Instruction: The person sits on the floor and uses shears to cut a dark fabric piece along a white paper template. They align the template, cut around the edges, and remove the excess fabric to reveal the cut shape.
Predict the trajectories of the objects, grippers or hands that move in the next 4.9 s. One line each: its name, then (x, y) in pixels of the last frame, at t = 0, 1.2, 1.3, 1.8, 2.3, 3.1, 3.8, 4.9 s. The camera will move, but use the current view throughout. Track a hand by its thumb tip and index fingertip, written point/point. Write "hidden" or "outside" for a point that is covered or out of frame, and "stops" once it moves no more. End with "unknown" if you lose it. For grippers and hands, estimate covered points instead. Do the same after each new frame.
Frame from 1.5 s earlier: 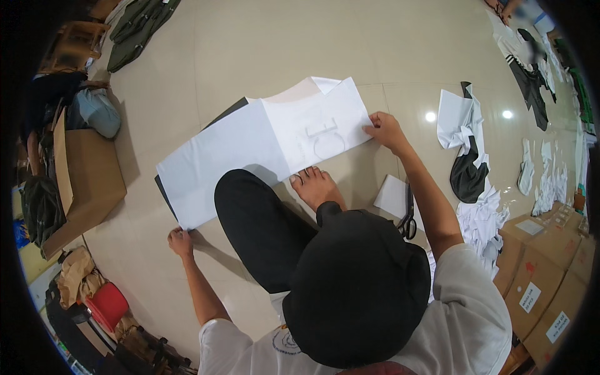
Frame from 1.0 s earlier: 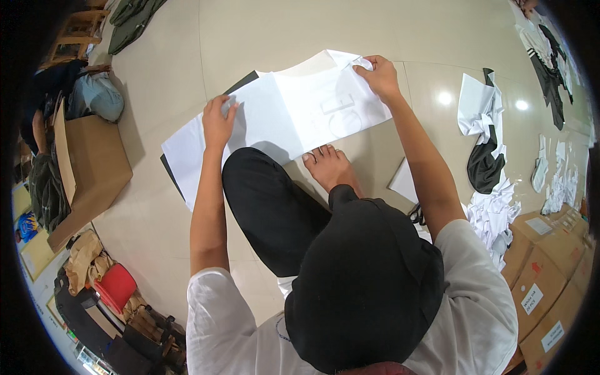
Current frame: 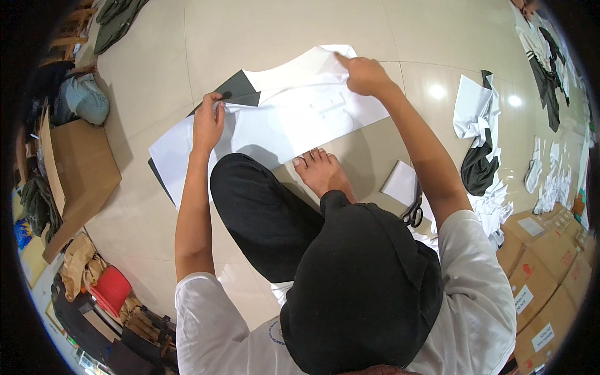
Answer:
black shears: (414, 206) (414, 206) (414, 206) (414, 206) (414, 206) (419, 198) (422, 179) (392, 141)
left hand: (223, 101)/(219, 98) (214, 94)/(208, 96) (213, 93)/(209, 96) (213, 93)/(208, 95) (245, 83)/(233, 66) (359, 92)/(339, 62) (369, 98)/(350, 69) (335, 72)/(314, 50)
right hand: (358, 78)/(337, 52) (345, 45)/(350, 38) (345, 45)/(351, 38) (347, 44)/(352, 38) (380, 108)/(384, 95) (407, 219)/(414, 214) (412, 213)/(415, 212) (398, 152)/(403, 164)

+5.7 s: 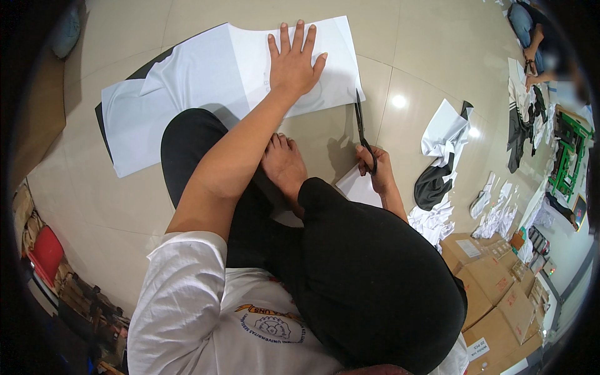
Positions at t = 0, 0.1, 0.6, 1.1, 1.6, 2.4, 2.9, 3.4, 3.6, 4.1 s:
black shears: (362, 136) (362, 136) (361, 138) (361, 136) (362, 131) (361, 129) (360, 133) (358, 127) (357, 125) (352, 126)
right hand: (358, 147)/(360, 159) (357, 148)/(360, 159) (356, 152)/(359, 161) (356, 149)/(358, 160) (357, 144)/(361, 155) (354, 143)/(357, 154) (351, 147)/(354, 157) (350, 138)/(352, 150) (349, 136)/(350, 149) (342, 139)/(342, 147)

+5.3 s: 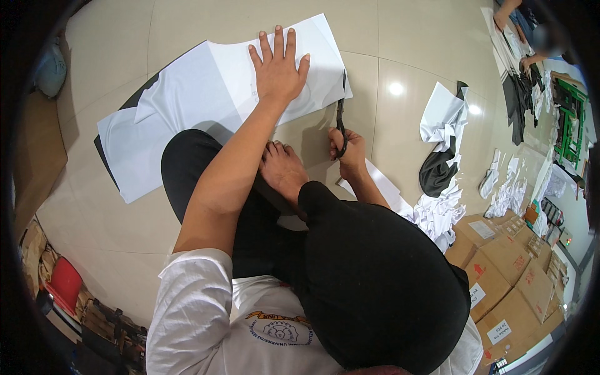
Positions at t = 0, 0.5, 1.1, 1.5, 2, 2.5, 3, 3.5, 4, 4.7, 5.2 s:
black shears: (339, 119) (337, 111) (331, 108) (331, 108) (377, 148) (367, 134) (364, 128) (364, 126) (365, 126) (363, 121) (360, 117)
small white fabric scrap: hidden hidden (348, 88) (348, 88) (393, 131) stops
right hand: (329, 130)/(332, 139) (327, 122)/(327, 134) (320, 119)/(319, 127) (320, 118)/(319, 127) (365, 155)/(363, 165) (364, 150)/(371, 161) (363, 145)/(370, 154) (363, 145)/(370, 154) (364, 144)/(370, 153) (361, 139)/(367, 147) (360, 136)/(365, 144)

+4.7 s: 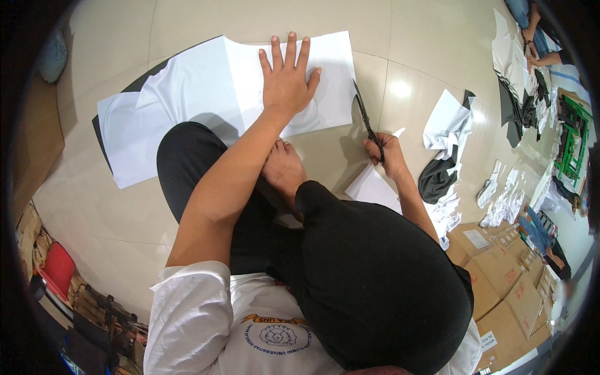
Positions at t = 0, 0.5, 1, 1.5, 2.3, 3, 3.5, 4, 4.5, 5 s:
black shears: (367, 123) (365, 118) (365, 117) (363, 111) (360, 103) (358, 96) (357, 93) (357, 93) (357, 85) (356, 85)
right hand: (364, 141)/(368, 149) (363, 137)/(367, 145) (362, 136)/(366, 144) (359, 128)/(366, 137) (356, 122)/(362, 130) (354, 114)/(359, 125) (353, 111)/(359, 121) (353, 110)/(359, 121) (353, 101)/(360, 110) (353, 103)/(358, 112)

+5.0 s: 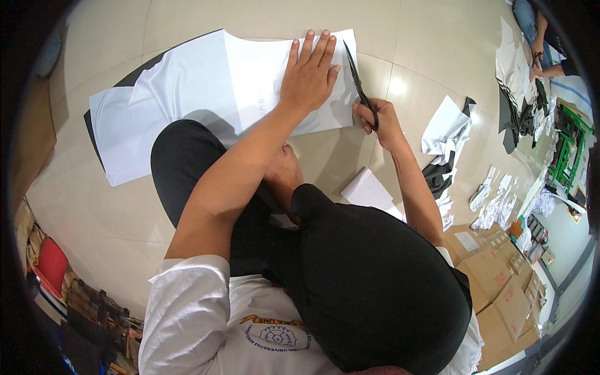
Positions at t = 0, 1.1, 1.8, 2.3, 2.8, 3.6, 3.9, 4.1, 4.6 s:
white fabric panel with cream and dark print: (224, 89) (224, 89) (224, 89) (224, 89) (219, 92) (207, 81) (300, 77) (329, 71) (317, 72)
black shears: (359, 87) (357, 78) (356, 75) (354, 72) (357, 10) (367, 231) (379, 238) (382, 246) (376, 252)
right hand: (354, 106)/(360, 115) (355, 101)/(361, 109) (354, 96)/(363, 106) (352, 92)/(358, 101) (348, 35)/(359, 34) (337, 221)/(350, 218) (347, 225)/(352, 227) (344, 222)/(355, 225) (366, 197)/(369, 196)

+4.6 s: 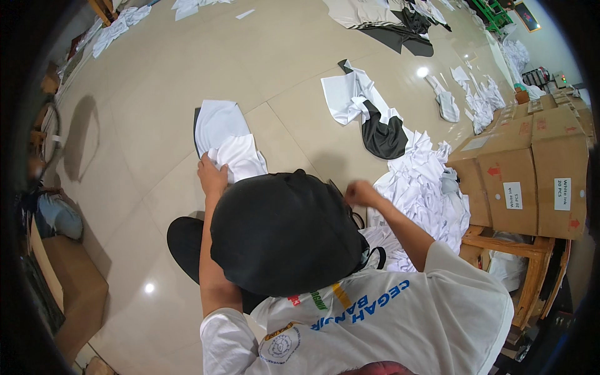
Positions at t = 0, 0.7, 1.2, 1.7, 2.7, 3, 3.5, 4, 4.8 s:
white fabric panel with cream and dark print: (228, 145) (194, 135) (319, 132) (444, 105) stops
white fabric panel with large dark patches: (366, 108) (287, 119) (200, 155) (195, 159) (236, 171) (216, 185) (207, 159) (163, 138) (158, 139)
left hand: (227, 165)/(207, 154) (183, 138)/(184, 128) (243, 155)/(233, 142) (212, 167)/(200, 163) (229, 133)/(230, 130) (206, 133)/(211, 141) (215, 148)/(203, 142) (112, 184)/(109, 179) (185, 169)/(179, 165)
right hand: (350, 194)/(352, 191) (271, 163)/(261, 156) (326, 127)/(318, 119) (389, 128)/(395, 125) (241, 153)/(241, 128) (228, 158)/(220, 145) (199, 113)/(199, 111) outside (89, 118)/(96, 89)

